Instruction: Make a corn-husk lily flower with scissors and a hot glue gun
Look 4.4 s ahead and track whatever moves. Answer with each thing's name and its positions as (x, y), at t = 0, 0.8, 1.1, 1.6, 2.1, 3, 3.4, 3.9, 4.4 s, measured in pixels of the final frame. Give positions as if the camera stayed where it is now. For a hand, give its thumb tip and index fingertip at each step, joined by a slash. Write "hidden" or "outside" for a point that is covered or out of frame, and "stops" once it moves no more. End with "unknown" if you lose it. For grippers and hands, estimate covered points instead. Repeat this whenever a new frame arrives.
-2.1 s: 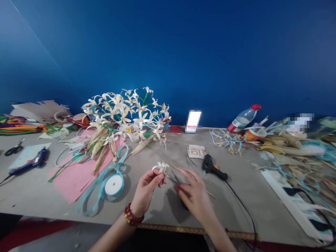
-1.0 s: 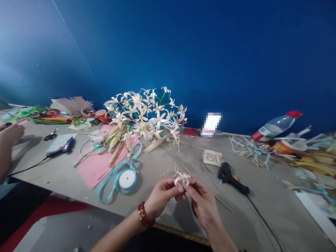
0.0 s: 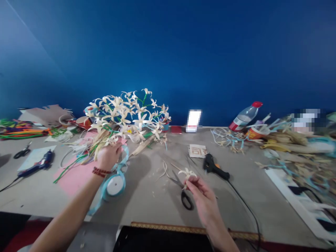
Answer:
white corn-husk lily flower: (187, 174) (182, 173) (180, 172) (171, 171) (169, 166) (166, 162) (169, 165) stops
black hot glue gun: (214, 167) (214, 167) (214, 167) (214, 167) (212, 165) (244, 161) (195, 184) (191, 182) (190, 181)
left hand: (121, 149)/(122, 147) (168, 188)/(173, 187) (171, 189)/(174, 185) (175, 179)/(173, 183) (170, 174)/(170, 180) (169, 170)/(169, 175) (171, 172)/(170, 179) (170, 174)/(169, 181) (169, 174)/(168, 182)
right hand: (187, 182)/(187, 181) (182, 179)/(184, 181) (180, 178)/(181, 178) (198, 179)/(196, 173) (216, 171)/(214, 165) (238, 166)/(230, 166) (191, 194)/(188, 195) (187, 189)/(183, 192) (187, 187)/(184, 194)

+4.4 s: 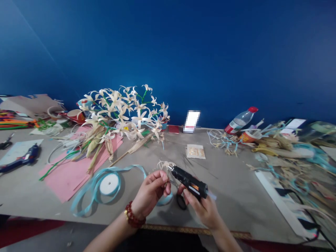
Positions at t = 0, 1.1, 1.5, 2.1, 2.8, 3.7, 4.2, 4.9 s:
white corn-husk lily flower: (166, 166) (165, 166) (165, 166) (134, 160) (138, 166) (157, 166) (161, 166) (163, 169)
black hot glue gun: (190, 183) (188, 185) (187, 186) (208, 169) stops
left hand: (168, 175)/(166, 182) (167, 176)/(165, 182) (166, 176)/(164, 183) (138, 171)/(137, 178) (140, 177)/(139, 179) (159, 177)/(159, 180) (163, 178)/(162, 182) (165, 182)/(165, 185)
right hand: (185, 188)/(181, 195) (184, 190)/(181, 194) (183, 192)/(181, 195) (210, 176)/(211, 170) (173, 200)/(169, 191) (175, 180)/(173, 177) (168, 178)/(167, 179) (167, 176)/(170, 178)

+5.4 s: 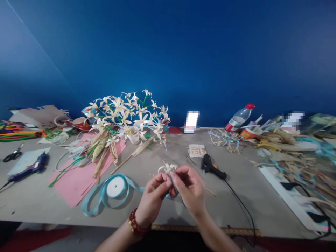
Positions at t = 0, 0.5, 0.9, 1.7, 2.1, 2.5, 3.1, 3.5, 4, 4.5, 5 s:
left hand: (171, 180)/(170, 183) (171, 181)/(170, 185) (171, 182)/(170, 186) (171, 183)/(171, 187) (170, 180)/(169, 183) (171, 183)/(170, 186) (167, 173)/(165, 171) (167, 175)/(165, 172) (166, 175)/(164, 173) (166, 175)/(165, 171) (165, 176)/(161, 171)
right hand: (171, 173)/(175, 176) (174, 173)/(179, 176) (175, 175)/(175, 177) (176, 175)/(175, 177) (176, 175)/(177, 176) (173, 176)/(170, 170) (171, 176)/(173, 178) (170, 178)/(173, 179) (170, 175)/(171, 175) stops

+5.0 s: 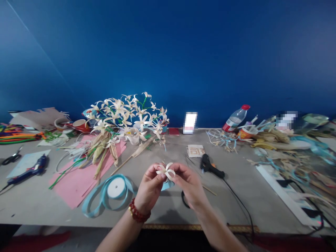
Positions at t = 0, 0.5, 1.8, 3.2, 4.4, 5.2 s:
white corn-husk lily flower: (166, 171) (165, 171) (162, 173) (160, 176) (160, 172) (159, 175)
left hand: (165, 174)/(161, 170) (165, 173)/(162, 173) (161, 178)/(160, 175) (160, 179)/(157, 176) (161, 174)/(159, 171) (162, 176)/(158, 175)

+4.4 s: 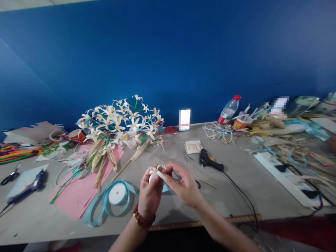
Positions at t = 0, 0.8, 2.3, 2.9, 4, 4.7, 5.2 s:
white corn-husk lily flower: (156, 173) (156, 176) (155, 177) (156, 173) (161, 174) (161, 176) (160, 180)
left hand: (158, 175)/(156, 172) (158, 177)/(156, 176) (156, 180)/(155, 177) (156, 177)/(153, 174) (162, 179)/(159, 175) (161, 181)/(158, 178) (161, 183)/(157, 182)
right hand: (163, 174)/(164, 177) (163, 175)/(164, 180) (160, 178)/(162, 180) (162, 177)/(161, 179) (166, 177)/(165, 181) (163, 185)/(166, 187) (162, 186)/(165, 189)

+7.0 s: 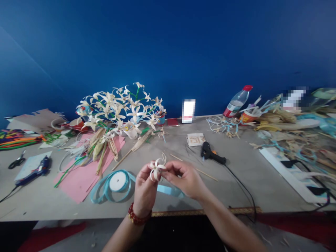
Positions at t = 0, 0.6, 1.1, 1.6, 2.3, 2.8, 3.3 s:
right hand: (161, 173)/(161, 175) (163, 177)/(169, 177) (162, 176)/(166, 177) (162, 176)/(167, 177) (162, 175)/(166, 177) (164, 175)/(167, 178) (162, 175)/(163, 178)

